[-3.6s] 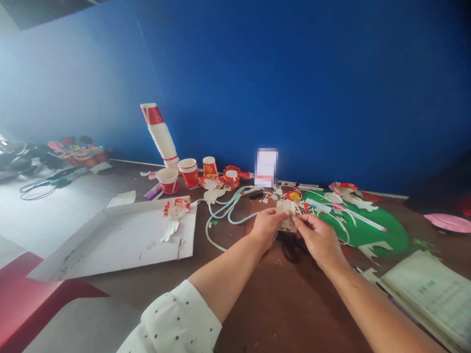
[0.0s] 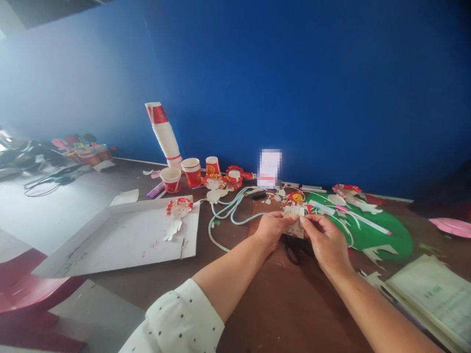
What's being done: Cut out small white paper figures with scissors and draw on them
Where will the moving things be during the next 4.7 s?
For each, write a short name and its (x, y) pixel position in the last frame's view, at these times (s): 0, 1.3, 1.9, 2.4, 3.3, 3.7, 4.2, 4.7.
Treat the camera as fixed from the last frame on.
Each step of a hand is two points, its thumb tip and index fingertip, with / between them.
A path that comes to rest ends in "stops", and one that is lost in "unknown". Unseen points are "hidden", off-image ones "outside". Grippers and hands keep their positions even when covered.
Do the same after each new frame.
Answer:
white paper figure cutout: (294, 221) (295, 220) (292, 216) (292, 217) (303, 215) (304, 215) (298, 219) (293, 220)
left hand: (301, 215)/(296, 219) (302, 216)/(297, 218) (299, 213)/(293, 216) (299, 213)/(292, 216) (307, 222)/(301, 212) (305, 224)/(301, 215) (303, 217)/(293, 220) (300, 217)/(290, 221)
right hand: (300, 217)/(303, 219) (301, 216)/(303, 218) (295, 218)/(298, 218) (294, 218)/(297, 225) (310, 214)/(311, 218) (312, 214)/(313, 219) (304, 216)/(306, 223) (303, 216)/(302, 222)

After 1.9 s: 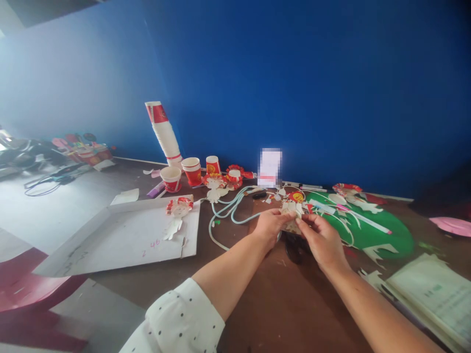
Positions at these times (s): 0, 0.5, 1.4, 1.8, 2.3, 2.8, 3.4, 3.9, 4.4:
white paper figure cutout: (292, 215) (292, 216) (303, 214) (305, 214) (299, 218) (294, 220) (296, 218) (291, 221) (284, 215)
left hand: (300, 212)/(293, 215) (299, 212)/(293, 215) (307, 222)/(302, 212) (306, 223)/(301, 214) (303, 216)/(294, 219) (300, 216)/(290, 220) (303, 217)/(297, 216) (298, 214)/(292, 218) (290, 208)/(286, 211)
right hand: (296, 217)/(298, 218) (295, 218)/(298, 225) (311, 213)/(312, 217) (313, 213)/(313, 218) (305, 215)/(306, 222) (304, 215)/(302, 221) (302, 216)/(303, 221) (298, 217)/(299, 223) (346, 200)/(342, 203)

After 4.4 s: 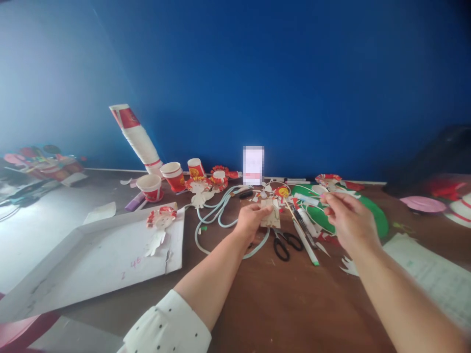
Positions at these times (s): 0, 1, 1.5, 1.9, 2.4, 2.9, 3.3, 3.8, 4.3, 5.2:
white paper figure cutout: (270, 213) (269, 213) (267, 212) (260, 204) (264, 206) (269, 211) (269, 211) (271, 214) (276, 217) (277, 220)
black pen: (303, 230) (303, 230) (303, 230) (303, 230) (306, 212) (308, 213) (305, 215) (300, 228) stops
left hand: (275, 206)/(271, 209) (274, 206)/(270, 210) (271, 204)/(269, 207) (262, 197)/(260, 199) (267, 200)/(266, 201) (273, 204)/(270, 206) (273, 205)/(270, 208) (275, 207)/(272, 211) (282, 210)/(277, 215) (282, 210)/(278, 214)
right hand: (326, 193)/(323, 195) (321, 231)/(321, 232) (319, 213)/(320, 218) (322, 227)/(328, 236) (312, 225)/(318, 232) (313, 224)/(315, 230) (310, 226)/(311, 231) (304, 208)/(304, 209) (281, 215)/(284, 221) (282, 216)/(284, 223)

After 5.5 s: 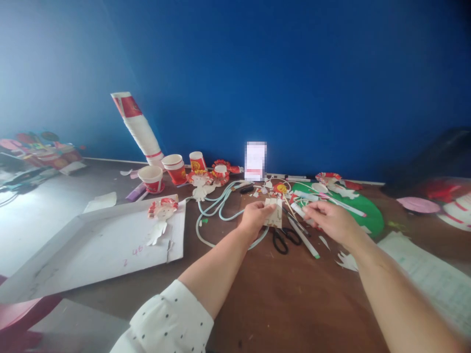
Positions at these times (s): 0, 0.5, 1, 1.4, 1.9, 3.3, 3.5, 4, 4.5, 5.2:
black-handled scissors: (281, 235) (281, 235) (281, 235) (281, 235) (281, 235) (281, 235) (281, 235) (281, 235) (280, 230) (283, 225)
white paper figure cutout: (274, 212) (275, 211) (274, 211) (275, 210) (275, 211) (271, 207) (271, 207) (270, 207) (267, 204) (264, 200)
black pen: (300, 225) (300, 225) (292, 202) (313, 176) (370, 187) (315, 210) (314, 219) hidden hidden hidden
left hand: (280, 202)/(276, 207) (280, 204)/(276, 208) (279, 202)/(275, 208) (280, 201)/(275, 208) (281, 201)/(277, 206) (275, 198)/(273, 202) (275, 198)/(273, 201) (273, 197)/(272, 200) (270, 195)/(269, 198) (265, 191)/(265, 194)
right hand: (303, 207)/(305, 214) (300, 224)/(306, 229) (301, 214)/(301, 219) (312, 199)/(312, 198) (355, 183)/(367, 187) (311, 199)/(314, 199) (309, 204)/(312, 204) (298, 209)/(300, 210) (284, 242)/(290, 241) (292, 235)/(285, 226)

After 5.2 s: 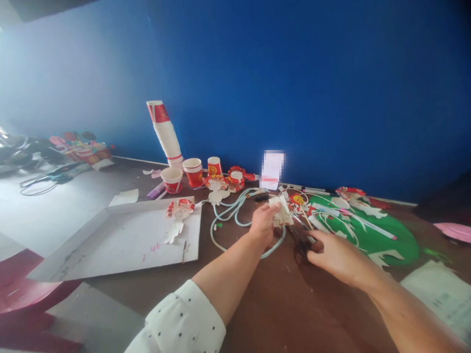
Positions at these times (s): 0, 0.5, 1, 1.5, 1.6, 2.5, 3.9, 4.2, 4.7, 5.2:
black-handled scissors: (300, 239) (307, 222) (304, 226) (302, 226) (302, 226) (302, 226) (304, 227) (305, 226) stops
right hand: (310, 251)/(301, 241) (303, 229)/(299, 219) (299, 231)/(293, 224) (298, 231)/(293, 223) (297, 231)/(292, 222) (297, 231)/(292, 223) (299, 231)/(294, 232) (299, 230)/(294, 227) (302, 233)/(297, 227) (304, 238)/(300, 230)

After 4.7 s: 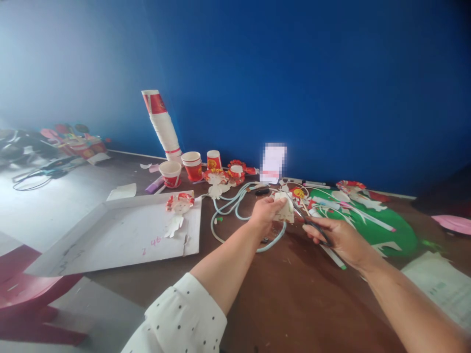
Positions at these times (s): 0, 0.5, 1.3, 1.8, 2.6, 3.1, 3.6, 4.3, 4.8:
white paper figure cutout: (284, 207) (284, 209) (289, 214) (289, 214) (290, 215) (289, 215) (288, 212) (284, 211) (282, 212)
right hand: (304, 226)/(297, 221) (306, 231)/(300, 223) (304, 228)/(298, 221) (305, 228)/(299, 221) (303, 227)/(297, 220) (303, 225)/(297, 219) (301, 226)/(293, 218) (295, 224)/(291, 229) (294, 226)/(288, 222)

